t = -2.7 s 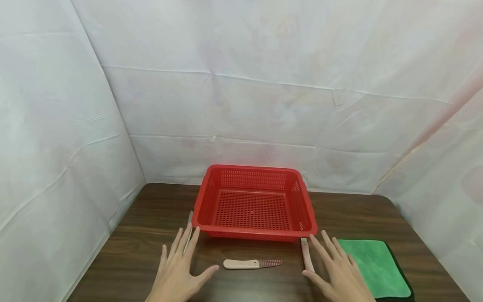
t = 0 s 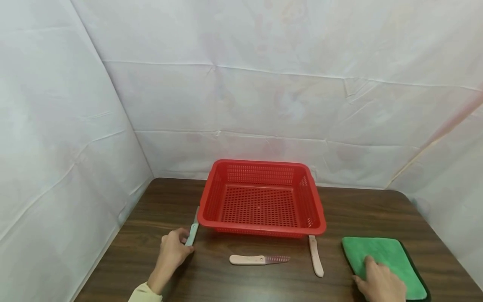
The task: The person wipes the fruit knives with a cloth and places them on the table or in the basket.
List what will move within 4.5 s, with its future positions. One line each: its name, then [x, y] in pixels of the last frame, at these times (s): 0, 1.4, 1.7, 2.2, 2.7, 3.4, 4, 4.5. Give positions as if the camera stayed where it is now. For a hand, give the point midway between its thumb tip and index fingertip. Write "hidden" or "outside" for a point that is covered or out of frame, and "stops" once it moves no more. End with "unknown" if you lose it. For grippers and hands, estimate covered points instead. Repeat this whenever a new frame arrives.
mint-handled fruit knife: [194, 227] [181, 219] [179, 218] [187, 212] [212, 222] [248, 248] [257, 257] [259, 262]
green cloth with black trim: [384, 263] [380, 254] [374, 258] [366, 261] [359, 252] [335, 250] [313, 256] [296, 245]
left hand: [188, 244] [168, 229] [164, 229] [169, 226] [188, 236] [218, 260] [228, 266] [232, 269]
right hand: [360, 279] [378, 261] [386, 255] [386, 250] [380, 242] [352, 238] [322, 244] [287, 267]

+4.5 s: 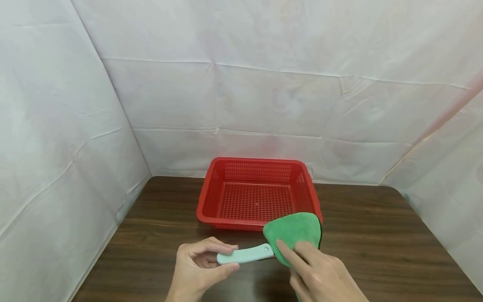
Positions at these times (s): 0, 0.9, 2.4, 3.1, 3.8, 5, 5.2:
mint-handled fruit knife: [261, 252] [251, 258] [259, 263] [248, 260] [253, 258] [252, 259] [248, 257]
green cloth with black trim: [295, 236] [303, 256] [297, 245] [307, 256] [308, 249] [297, 248] [302, 250]
left hand: [233, 261] [220, 269] [225, 271] [214, 269] [219, 267] [217, 268] [213, 268]
right hand: [286, 258] [308, 257] [297, 270] [314, 259] [318, 249] [299, 268] [304, 264]

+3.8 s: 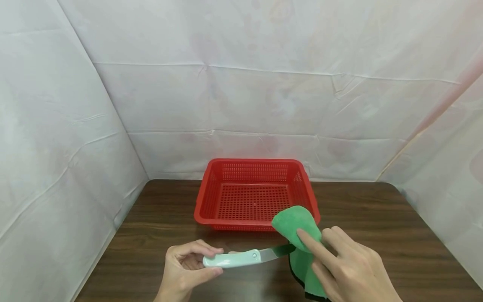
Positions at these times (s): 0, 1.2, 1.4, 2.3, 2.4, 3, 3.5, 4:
green cloth with black trim: [301, 246] [292, 246] [296, 247] [292, 247] [291, 248] [286, 239] [290, 246] [302, 250]
left hand: [216, 267] [214, 268] [210, 268] [217, 266] [218, 266] [220, 267] [211, 267] [208, 258]
right hand: [310, 246] [294, 265] [298, 261] [300, 251] [296, 254] [281, 265] [291, 264] [306, 259]

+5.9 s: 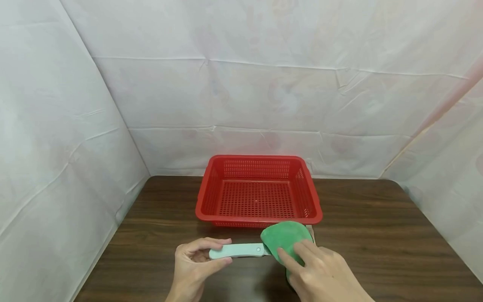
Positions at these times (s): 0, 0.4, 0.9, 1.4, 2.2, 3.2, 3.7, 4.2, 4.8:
mint-handled fruit knife: [253, 249] [246, 248] [248, 248] [254, 249] [252, 251] [243, 251] [254, 251] [248, 253] [242, 254]
green cloth with black trim: [290, 243] [300, 250] [303, 250] [298, 245] [289, 245] [295, 247] [288, 238] [286, 247] [292, 250]
left hand: [224, 258] [217, 256] [220, 256] [225, 258] [222, 260] [213, 260] [224, 259] [219, 262] [212, 265]
right hand: [287, 263] [299, 261] [304, 255] [301, 250] [288, 261] [299, 255] [281, 261] [285, 265] [292, 265]

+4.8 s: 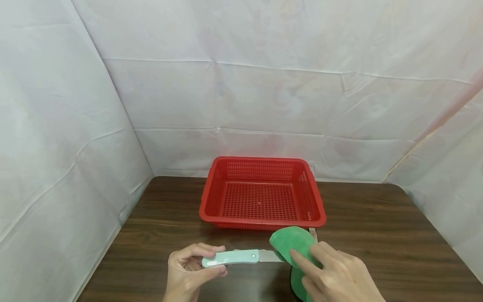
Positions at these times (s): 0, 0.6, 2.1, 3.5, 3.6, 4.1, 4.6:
mint-handled fruit knife: [247, 256] [258, 256] [231, 244] [217, 219] [220, 216] [233, 205] [247, 203]
green cloth with black trim: [297, 253] [291, 246] [307, 256] [328, 261] [329, 261] [334, 262] [333, 262]
left hand: [217, 266] [228, 263] [201, 254] [192, 225] [196, 222] [212, 207] [230, 199]
right hand: [298, 268] [293, 262] [308, 261] [333, 254] [335, 253] [338, 251] [335, 249]

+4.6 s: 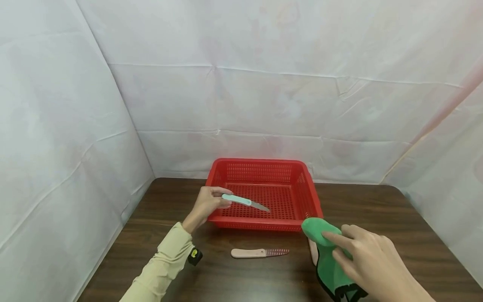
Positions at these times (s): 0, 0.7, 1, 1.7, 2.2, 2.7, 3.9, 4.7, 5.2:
green cloth with black trim: [328, 257] [328, 257] [328, 257] [328, 255] [329, 256] [331, 258] [332, 258] [307, 251] [295, 237]
left hand: [229, 199] [229, 203] [230, 201] [231, 210] [237, 240] [243, 254] [242, 247] [235, 251] [236, 254]
right hand: [329, 244] [330, 244] [331, 243] [333, 241] [334, 242] [334, 244] [337, 244] [312, 243] [284, 256]

